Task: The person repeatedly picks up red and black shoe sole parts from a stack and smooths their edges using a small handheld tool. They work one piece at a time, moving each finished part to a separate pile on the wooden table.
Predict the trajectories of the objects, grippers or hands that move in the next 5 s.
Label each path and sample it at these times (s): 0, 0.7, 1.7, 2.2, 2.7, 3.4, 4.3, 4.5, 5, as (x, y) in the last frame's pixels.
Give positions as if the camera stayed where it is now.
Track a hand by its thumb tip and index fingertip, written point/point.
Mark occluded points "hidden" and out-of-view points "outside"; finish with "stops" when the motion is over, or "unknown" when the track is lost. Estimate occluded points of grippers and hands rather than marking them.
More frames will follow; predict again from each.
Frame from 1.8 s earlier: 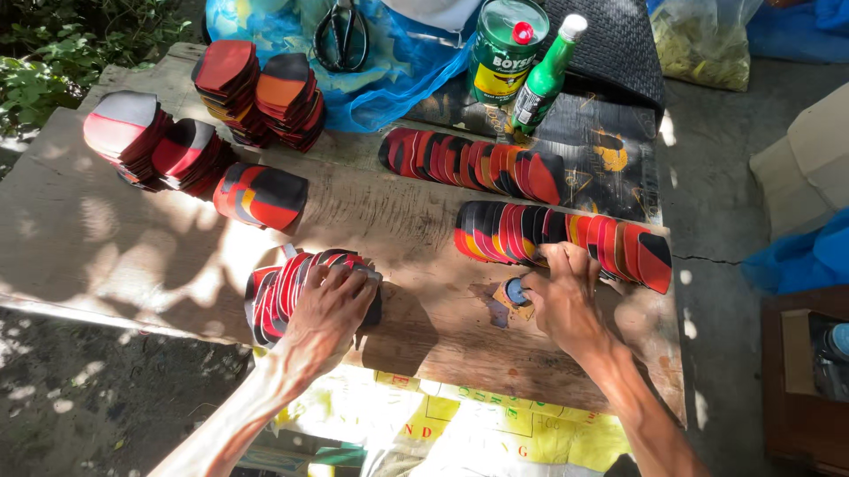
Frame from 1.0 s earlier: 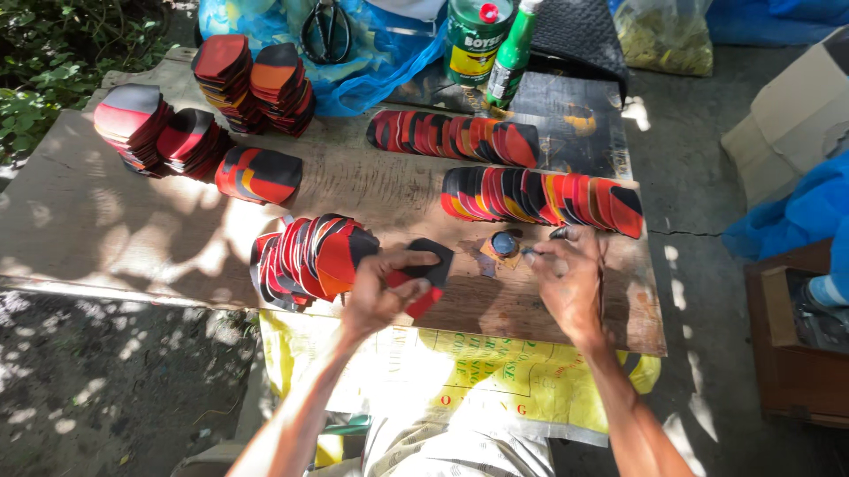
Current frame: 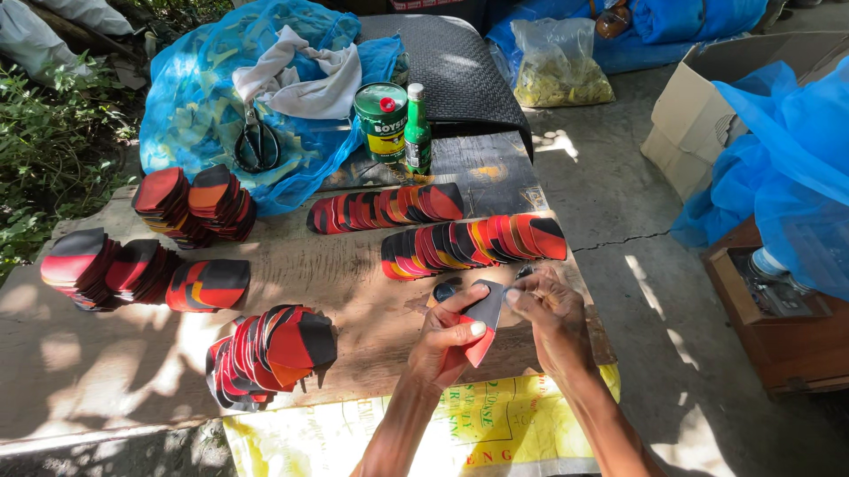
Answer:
small handheld edge tool: (515, 288) (516, 290) (506, 299) (508, 293) (501, 311) (492, 307) (484, 283) (468, 294) (469, 295)
red sole piece with black tip: (479, 321) (481, 318) (481, 294) (478, 295) (470, 290) (464, 290) (376, 313) (236, 274) (237, 277)
left hand: (478, 329)/(483, 291) (482, 325)/(486, 288) (484, 310)/(482, 265) (482, 312)/(478, 268) (473, 305)/(465, 264) (467, 304)/(462, 264) (376, 322)/(386, 292) (246, 274)/(237, 253) (250, 290)/(242, 271)
right hand: (511, 300)/(513, 295) (512, 300)/(513, 298) (503, 307)/(502, 305) (504, 303)/(503, 302) (496, 317)/(499, 318) (491, 317)/(493, 312) (492, 288)/(487, 284) (476, 299)/(473, 290) (471, 300)/(474, 294)

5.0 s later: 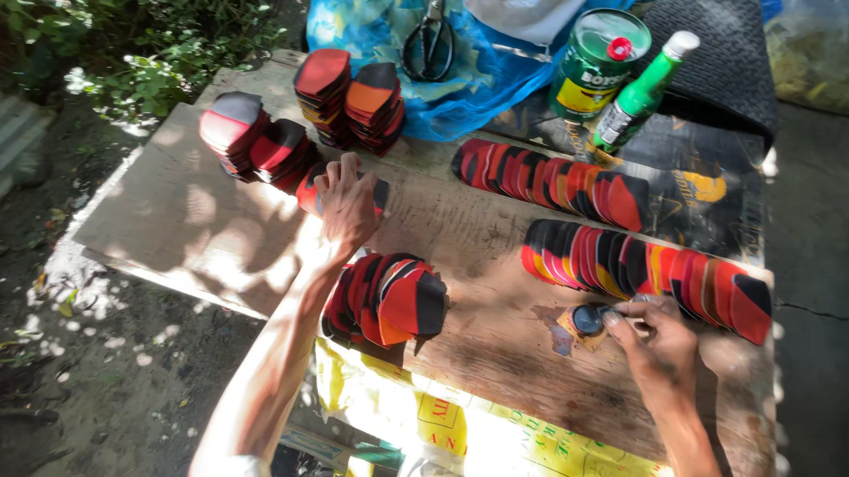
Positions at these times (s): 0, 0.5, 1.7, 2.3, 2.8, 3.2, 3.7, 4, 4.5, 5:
small handheld edge tool: (610, 314) (595, 313) (628, 323) (621, 325) (650, 318) (623, 336) (633, 313) (626, 322) (637, 311) (617, 330)
red and black sole piece: (414, 305) (432, 300) (530, 324) (584, 333) (591, 343) (593, 328) (605, 315) (607, 303) (608, 295) (600, 292)
left hand: (374, 210)/(373, 187) (419, 318)/(433, 305) (536, 325)/(540, 295) (585, 335)/(592, 295) (588, 348)/(599, 305) (595, 330)/(602, 288) (603, 326)/(609, 273) (605, 324)/(608, 261) (606, 321)/(603, 252) (602, 310)/(597, 249)
right hand: (611, 321)/(616, 315) (608, 317)/(598, 308) (627, 331)/(636, 322) (616, 334)/(623, 333) (647, 327)/(654, 323) (615, 344)/(622, 342) (631, 324)/(636, 320) (622, 333)/(629, 329) (642, 322)/(646, 314) (616, 339)/(616, 338)

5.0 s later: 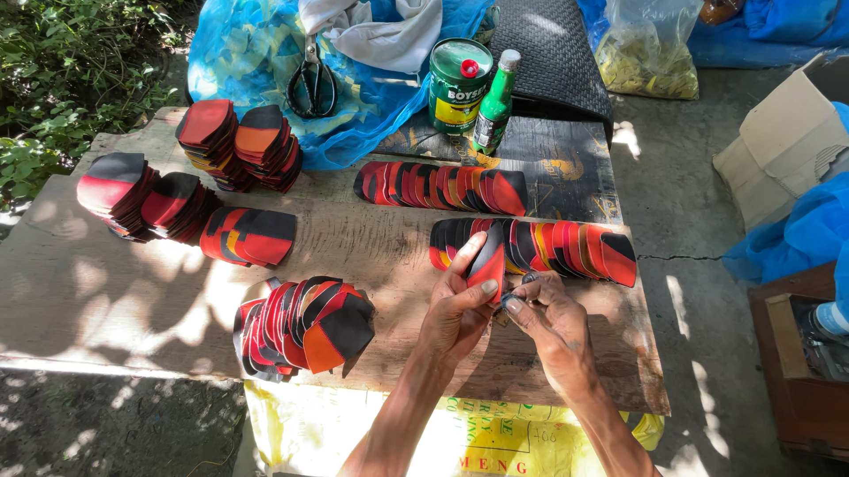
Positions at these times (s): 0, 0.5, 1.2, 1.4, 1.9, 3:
small handheld edge tool: (511, 299) (516, 280) (526, 280) (532, 283) (528, 273) (520, 278)
red and black sole piece: (487, 269) (491, 269) (495, 286) (490, 277) (496, 287) (489, 290)
left hand: (492, 284)/(484, 235) (494, 290)/(489, 240) (497, 311)/(498, 252) (493, 306)/(493, 244) (497, 317)/(499, 254) (491, 318)/(495, 259)
right hand: (512, 307)/(512, 307) (516, 287)/(518, 288) (524, 287)/(531, 286) (533, 290)/(535, 286) (532, 279)/(535, 277) (522, 286)/(527, 284)

